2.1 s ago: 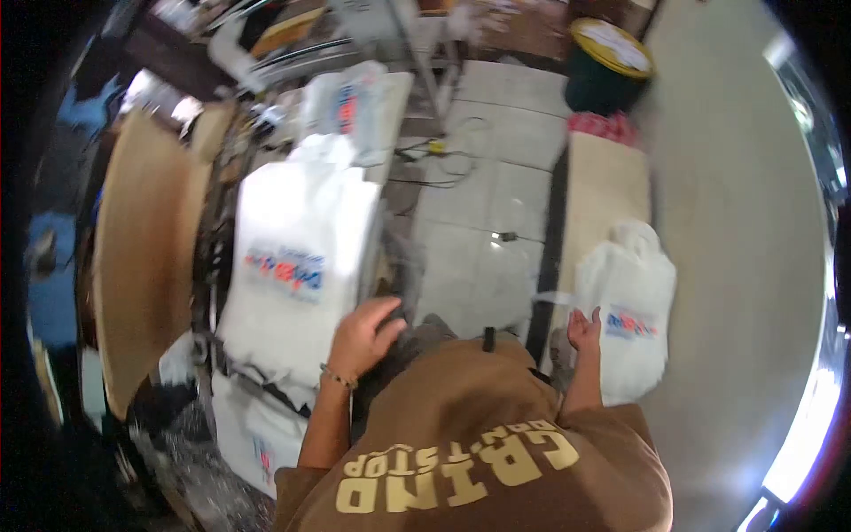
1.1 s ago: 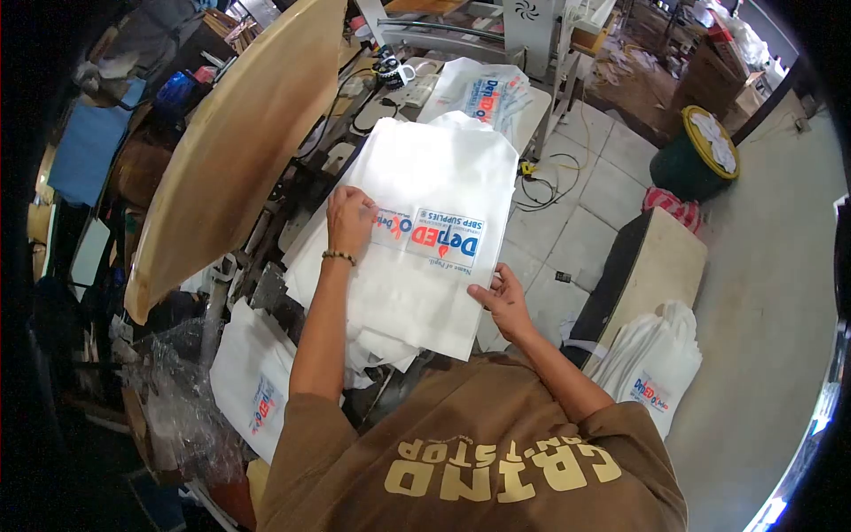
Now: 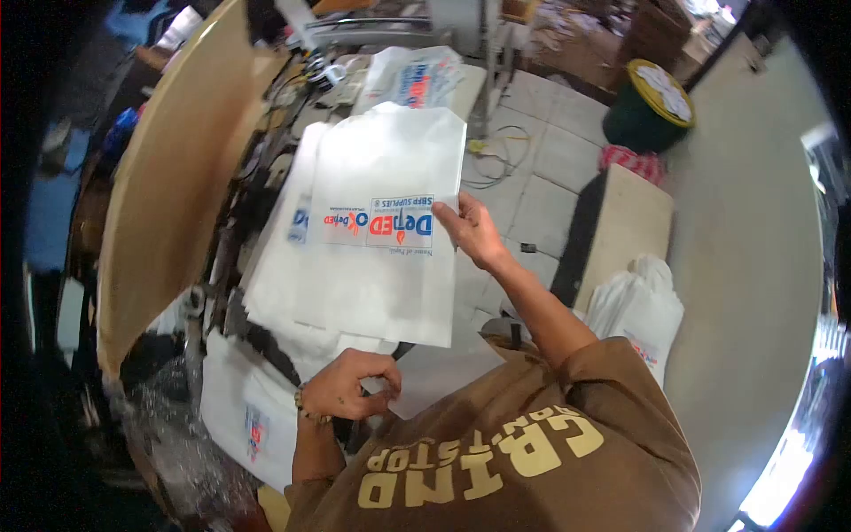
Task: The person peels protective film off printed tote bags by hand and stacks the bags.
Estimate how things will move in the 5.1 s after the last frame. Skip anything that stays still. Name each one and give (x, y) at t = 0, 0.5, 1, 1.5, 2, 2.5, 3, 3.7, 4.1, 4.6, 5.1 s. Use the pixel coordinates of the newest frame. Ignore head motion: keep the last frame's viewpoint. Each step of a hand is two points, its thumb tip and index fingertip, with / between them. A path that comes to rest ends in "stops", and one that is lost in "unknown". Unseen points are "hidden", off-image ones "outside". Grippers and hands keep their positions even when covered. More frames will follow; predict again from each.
white printed tote bag: (382, 223) (668, 319) (629, 341) (631, 352) (624, 357) (633, 364) (633, 350) (642, 346) stops
translucent film sheet: (443, 372) (516, 364) (471, 311) (463, 313) (456, 316) (459, 317) (453, 317) (481, 304) (502, 325) (504, 334) (574, 337)
left hand: (389, 397)/(398, 389) (438, 346)/(449, 349) (382, 313)/(405, 287) (377, 312)/(397, 285) (378, 311)/(398, 286) (382, 310)/(402, 286) (379, 308)/(398, 285) (451, 250)/(467, 251) (478, 278)/(489, 277) (474, 289)/(488, 287) (522, 305)/(542, 295)
right hand: (442, 206)/(442, 203) (656, 354)/(656, 353) (619, 357)/(615, 343) (616, 363)/(625, 349) (636, 377)/(636, 375) (607, 359)/(622, 369) (599, 350)/(614, 348) (555, 530)/outside (522, 531)/outside (514, 530)/outside (584, 454)/(583, 456)

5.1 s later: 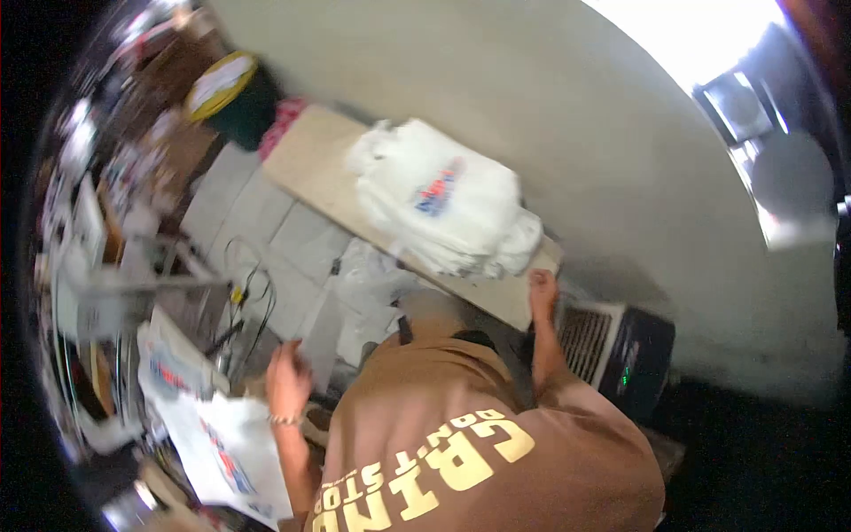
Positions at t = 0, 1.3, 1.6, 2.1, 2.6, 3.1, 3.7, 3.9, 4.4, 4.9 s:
white printed tote bag: (229, 455) (227, 478) (225, 479) (223, 482) (220, 484) (220, 487) (216, 492) (219, 476) (315, 215) (416, 184)
translucent film sheet: (226, 459) (233, 452) (233, 452) (236, 445) (233, 449) (245, 474) (249, 460) (261, 429) (313, 403) (323, 384)
left hand: (302, 365)/(297, 343) (240, 484)/(229, 489) (239, 484)/(229, 486) (241, 483)/(227, 482) (235, 491)/(228, 490) (252, 481)/(250, 480) (283, 463)/(278, 461) (304, 481)/(297, 473) (294, 454)/(293, 454) (314, 417)/(311, 408)
right hand: (532, 273)/(535, 272) (258, 427)/(242, 408) (257, 427)/(242, 409) (258, 430)/(243, 413) (262, 424)/(247, 410) (261, 426)/(245, 411) (256, 426)/(244, 412) (254, 400)/(238, 380) (403, 184)/(399, 155) (479, 168)/(473, 145)

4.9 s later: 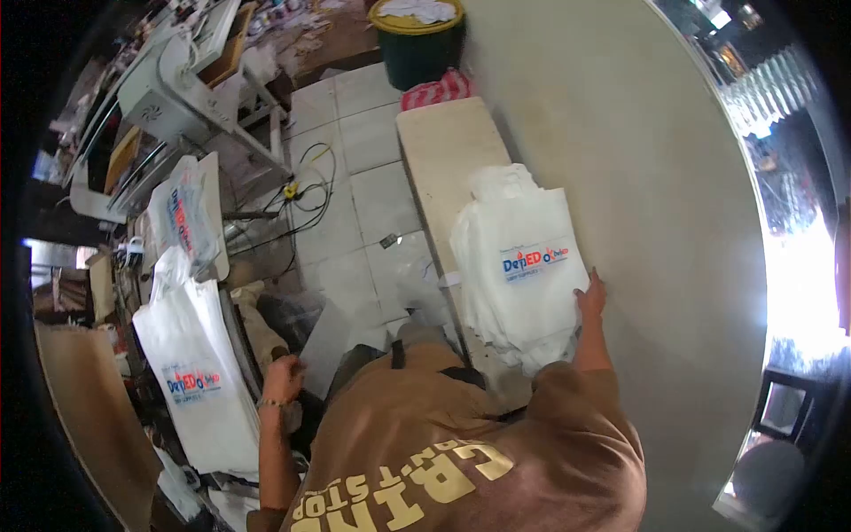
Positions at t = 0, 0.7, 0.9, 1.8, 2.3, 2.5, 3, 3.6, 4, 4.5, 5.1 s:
white printed tote bag: (529, 263) (506, 272) (506, 272) (506, 272) (506, 272) (506, 272) hidden hidden hidden hidden hidden
white printed tote bag: (194, 378) (218, 367) (219, 363) (202, 375) (195, 367) (253, 317) (524, 262) (520, 260) (493, 278) stops
translucent film sheet: (193, 383) (200, 379) (198, 376) (192, 390) (238, 396) (286, 394) (314, 386) hidden hidden hidden hidden
left hand: (297, 371)/(300, 362) (214, 368)/(193, 371) (187, 375)/(162, 370) (200, 397)/(199, 401) (285, 449)/(281, 445) (276, 434)/(275, 429) (280, 392)/(282, 388) (205, 377)/(198, 374) (191, 373)/(169, 370) (181, 380)/(162, 370) (186, 384)/(169, 369)
right hand: (577, 286)/(589, 265) (275, 378)/(269, 359) (245, 386)/(239, 369) (247, 375)/(240, 357) (249, 344)/(241, 327) (326, 276)/(323, 257) (568, 269)/(582, 255) (507, 297)/(510, 269) (284, 344)/(283, 322) (241, 384)/(223, 353) (245, 381)/(229, 354)

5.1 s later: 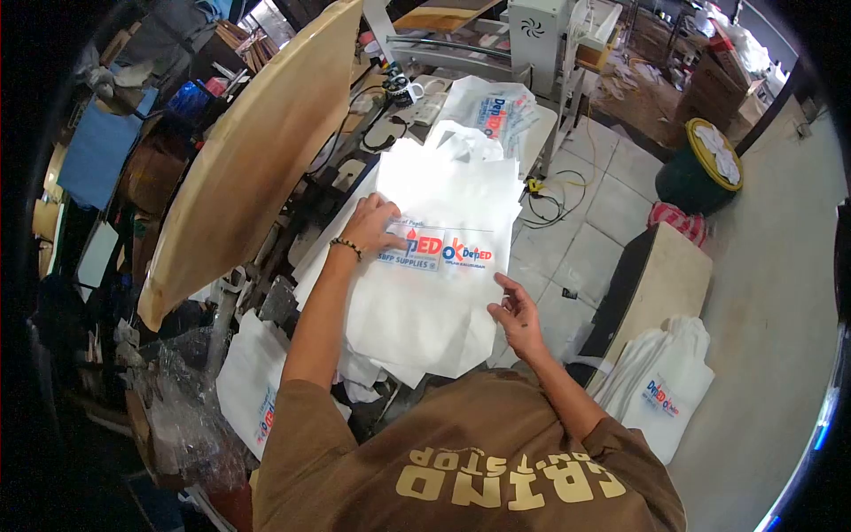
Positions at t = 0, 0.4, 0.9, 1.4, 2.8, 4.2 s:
white printed tote bag: (433, 255) (438, 253) (434, 251) (560, 270) (656, 403) (665, 394)
white printed tote bag: hidden hidden hidden (406, 242) (406, 242) (446, 262)
translucent film sheet: (435, 249) (438, 247) (441, 289) (533, 348) (546, 365) hidden
translucent film sheet: hidden hidden hidden (415, 245) (415, 245) (447, 256)
left hand: (400, 244)/(395, 214) (397, 237)/(396, 236) (454, 325)/(455, 322) (470, 355)/(475, 348) (532, 347)/(530, 345) (415, 243)/(399, 210)
right hand: (490, 307)/(498, 275) (490, 305)/(498, 274) (492, 302)/(499, 271) (606, 304)/(604, 283) (636, 409)/(639, 430) (485, 313)/(495, 286)

